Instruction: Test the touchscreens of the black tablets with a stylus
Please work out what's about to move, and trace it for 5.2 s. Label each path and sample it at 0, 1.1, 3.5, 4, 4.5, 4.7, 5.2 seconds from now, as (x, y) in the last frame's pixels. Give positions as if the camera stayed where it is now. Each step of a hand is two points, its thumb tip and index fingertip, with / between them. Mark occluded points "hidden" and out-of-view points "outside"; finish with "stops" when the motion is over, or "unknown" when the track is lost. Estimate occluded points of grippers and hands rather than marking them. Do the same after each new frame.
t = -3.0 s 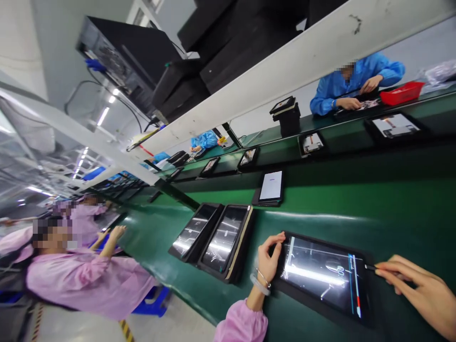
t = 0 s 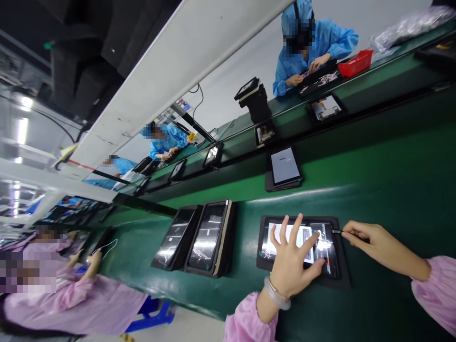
black tablet on foam tray: (299, 245) (299, 245) (272, 161) (295, 151) stops
black tablet on foam tray: (284, 166) (284, 166) (284, 166) (356, 142) (360, 134) (363, 136) (353, 168)
black stylus: (341, 232) (339, 232) (359, 232) (359, 232) (372, 219) (377, 214) (428, 199)
left hand: (323, 257)/(320, 236) (346, 247)/(330, 217) (257, 160)/(256, 160) (346, 169)/(326, 152) (341, 151)/(334, 152) (350, 151)/(344, 154) (318, 176)/(311, 177)
right hand: (341, 233)/(345, 241) (346, 235)/(349, 241) (372, 237)/(366, 244) (372, 236)/(368, 242) (385, 225)/(377, 233) (388, 221)/(381, 230) (433, 209)/(424, 212)

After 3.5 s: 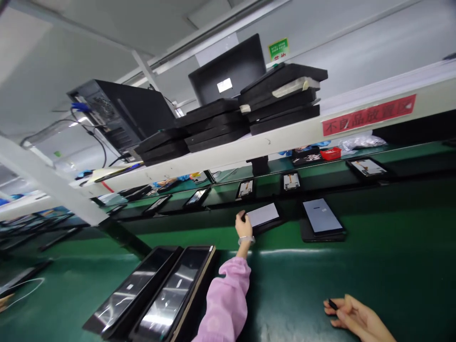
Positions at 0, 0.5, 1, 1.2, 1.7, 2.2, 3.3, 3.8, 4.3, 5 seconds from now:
black tablet on foam tray: (262, 216) (274, 216) stops
black tablet on foam tray: (322, 216) (328, 211) (331, 205) (333, 208) (322, 232) outside outside outside (293, 328) (293, 328)
black stylus: (333, 304) (333, 303) (342, 287) (346, 282) (382, 272) (330, 303) (334, 307) (331, 301) (332, 300) (332, 304)
left hand: (250, 210)/(249, 209) (324, 234)/(309, 214) (320, 216)/(315, 216) (327, 217)/(323, 219) (297, 235)/(293, 235) (240, 327)/(240, 313) outside/(241, 322) outside/(242, 316) outside outside
right hand: (342, 309)/(342, 323) (342, 307)/(343, 320) (351, 294)/(349, 307) (352, 290)/(352, 303) (384, 282)/(384, 287) (336, 305)/(339, 318) (337, 304)/(332, 311) (334, 303)/(330, 305) (336, 301)/(332, 294) (335, 304)/(329, 302)

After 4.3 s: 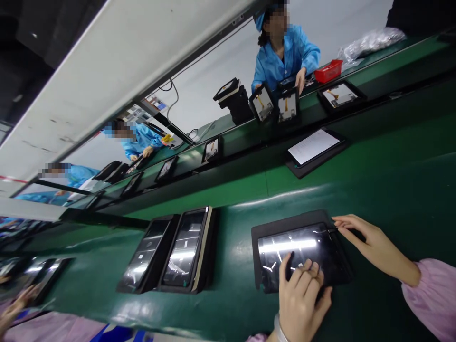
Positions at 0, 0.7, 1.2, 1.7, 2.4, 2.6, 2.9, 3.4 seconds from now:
left hand: (327, 282)/(328, 280) (328, 285)/(327, 279) (328, 286)/(327, 280) (316, 278)/(317, 282) (331, 283)/(324, 277) (335, 288)/(330, 285) (337, 294)/(330, 291) (339, 278)/(323, 259)
right hand: (340, 228)/(334, 222) (338, 231)/(331, 228) (337, 231)/(332, 229) (339, 231)/(331, 230) (339, 230)/(333, 230) (341, 230)/(337, 233) stops

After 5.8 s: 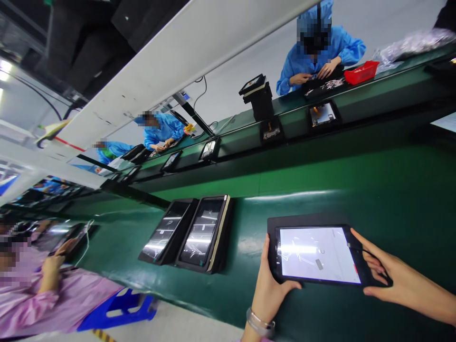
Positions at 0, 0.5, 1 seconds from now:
black tablet on foam tray: (318, 254) (312, 243) (314, 242)
left hand: (295, 282)/(265, 239) (291, 266)/(256, 233) (288, 265)/(260, 234)

